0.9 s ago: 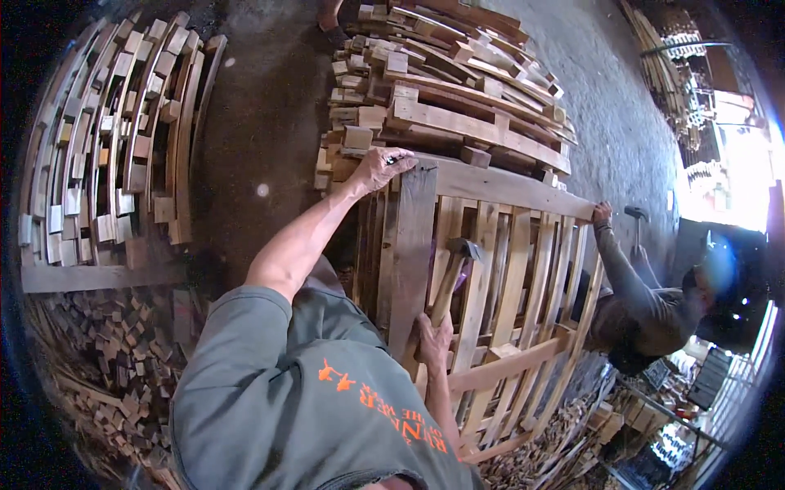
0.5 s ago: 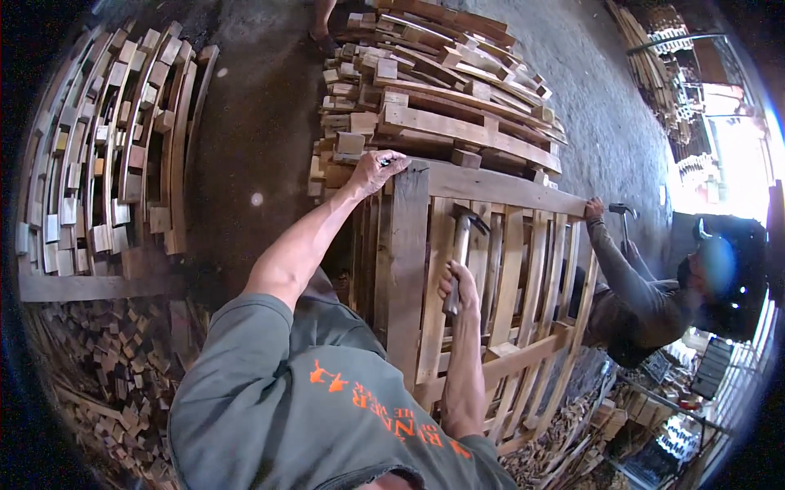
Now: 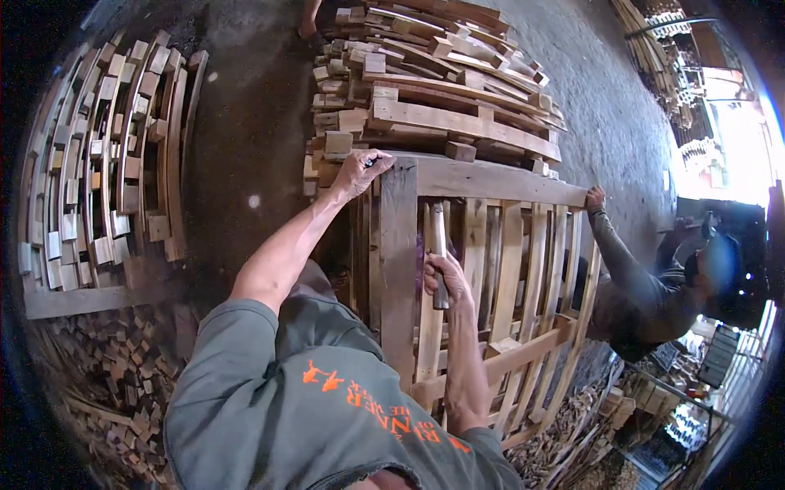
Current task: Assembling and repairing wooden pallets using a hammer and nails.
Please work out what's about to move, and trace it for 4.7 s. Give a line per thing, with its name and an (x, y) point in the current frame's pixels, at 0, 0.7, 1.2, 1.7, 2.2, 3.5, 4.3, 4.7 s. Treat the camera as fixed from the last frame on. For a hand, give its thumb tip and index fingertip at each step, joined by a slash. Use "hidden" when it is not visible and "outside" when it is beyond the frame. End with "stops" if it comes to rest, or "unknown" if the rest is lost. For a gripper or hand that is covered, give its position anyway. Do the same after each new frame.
claw hammer with wooden handle: (438, 245) (385, 280) (411, 278) (421, 249) (428, 261) (417, 250) (423, 249) (435, 221)
handful of nails: (370, 160) (377, 158) (379, 160) (375, 159) (350, 200) (384, 163) (403, 177) (405, 178)
left hand: (395, 162)/(393, 162) (399, 164)/(396, 162) (399, 163)/(395, 161) (397, 165)/(393, 163) (357, 183)/(359, 185) (407, 169)/(399, 170) (416, 185)/(414, 180) (413, 183)/(413, 180)
right hand: (433, 257)/(432, 257) (383, 334)/(390, 320) (400, 336)/(411, 320) (413, 302)/(428, 292) (419, 309)/(432, 302) (405, 301)/(420, 292) (408, 301)/(419, 296) (418, 272)/(429, 267)

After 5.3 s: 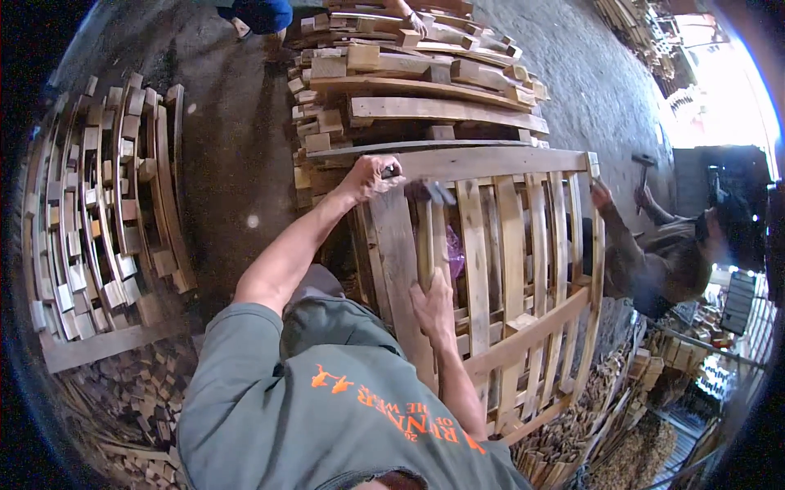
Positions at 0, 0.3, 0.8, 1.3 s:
claw hammer with wooden handle: (426, 229) (411, 245) (426, 235) (463, 222)
handful of nails: (389, 171) (366, 150) stops
left hand: (394, 181)/(396, 173) (386, 159)/(381, 150) (380, 160)/(374, 160) (384, 159)/(373, 162)
right hand: (415, 283)/(426, 273) (409, 297)/(421, 290) (415, 290)/(425, 284) (440, 261)/(445, 259)

